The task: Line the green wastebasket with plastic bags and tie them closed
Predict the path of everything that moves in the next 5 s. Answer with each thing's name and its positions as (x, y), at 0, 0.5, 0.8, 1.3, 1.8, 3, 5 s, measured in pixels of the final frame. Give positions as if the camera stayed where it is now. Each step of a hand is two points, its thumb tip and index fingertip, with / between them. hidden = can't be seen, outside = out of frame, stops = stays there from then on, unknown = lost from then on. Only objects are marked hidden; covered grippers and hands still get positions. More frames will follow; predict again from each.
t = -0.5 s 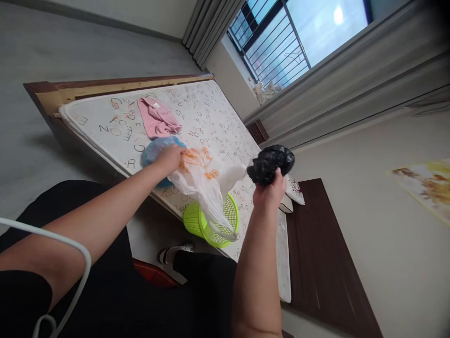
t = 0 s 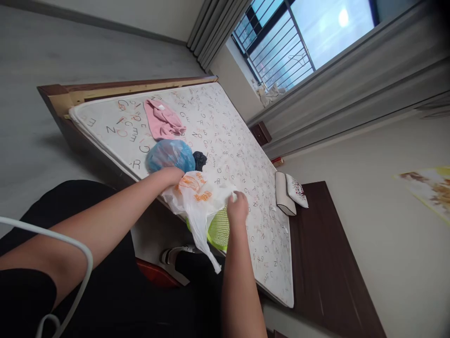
white plastic bag with orange print: (200, 199) (207, 198) (216, 196) (212, 197) (189, 172) stops
green wastebasket: (217, 229) (231, 230) (240, 222) (234, 217) stops
blue plastic bag: (169, 157) (169, 157) (169, 157) (169, 157) (172, 157) (182, 191) (175, 194)
left hand: (185, 186)/(183, 183) (192, 177)/(189, 179) (194, 180)/(185, 168) (195, 186)/(196, 181) (181, 162)/(178, 165) (189, 172)/(192, 170) (189, 168)/(190, 179)
right hand: (233, 195)/(234, 192) (244, 239)/(246, 237) (247, 241)/(248, 240) (255, 235)/(261, 235) (231, 217)/(228, 212) (209, 182)/(208, 177) (189, 190)/(185, 188)

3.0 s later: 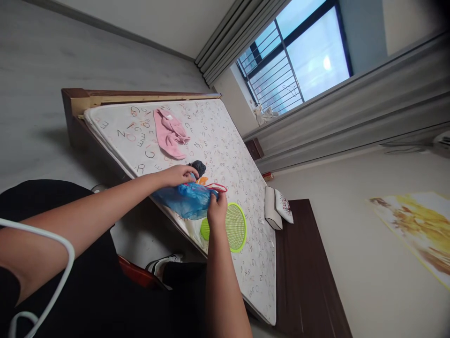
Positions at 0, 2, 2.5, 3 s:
blue plastic bag: (186, 199) (180, 202) (179, 213) (182, 217)
left hand: (196, 182)/(198, 180) (198, 179)/(197, 189) (196, 174)/(196, 181) (166, 150)/(164, 155)
right hand: (213, 193)/(212, 188) (194, 199)/(191, 196) unknown

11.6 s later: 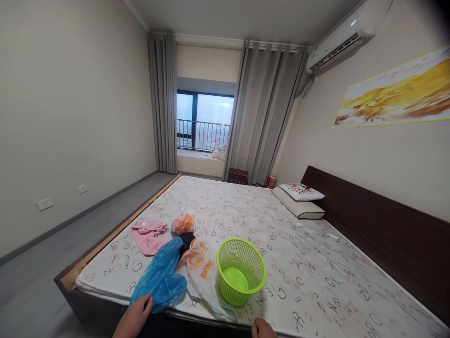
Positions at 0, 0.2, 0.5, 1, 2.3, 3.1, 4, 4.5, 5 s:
white plastic bag with orange print: (201, 269) (201, 269) (201, 269) (201, 269) (201, 269) (201, 269) (201, 263) (201, 259) (202, 235)

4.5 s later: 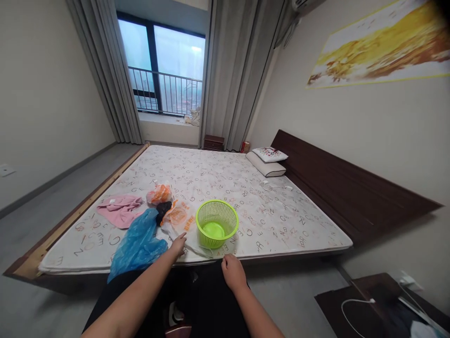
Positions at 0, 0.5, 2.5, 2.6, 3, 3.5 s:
white plastic bag with orange print: (180, 223) (178, 203) (225, 241) (221, 243) (216, 221) (229, 220)
left hand: (192, 240)/(191, 235) (182, 210)/(183, 209) unknown
right hand: (226, 259)/(222, 264) (228, 258)/(225, 263) (228, 249)/(233, 243) (228, 253)/(231, 248) (250, 235)/(251, 241) (231, 249)/(235, 232)

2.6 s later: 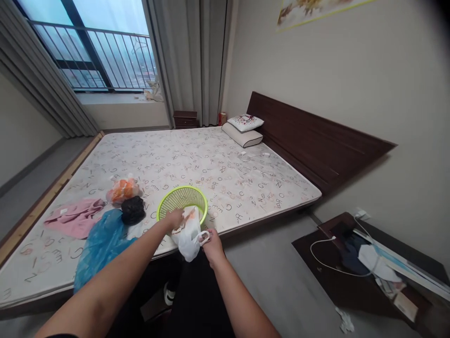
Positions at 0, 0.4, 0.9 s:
white plastic bag with orange print: (188, 233) (183, 211) (187, 209)
left hand: (183, 215)/(186, 212) (149, 203)/(154, 197) (196, 230)/(200, 231)
right hand: (199, 239)/(204, 233) (218, 217)/(222, 221) (201, 235)/(205, 216)

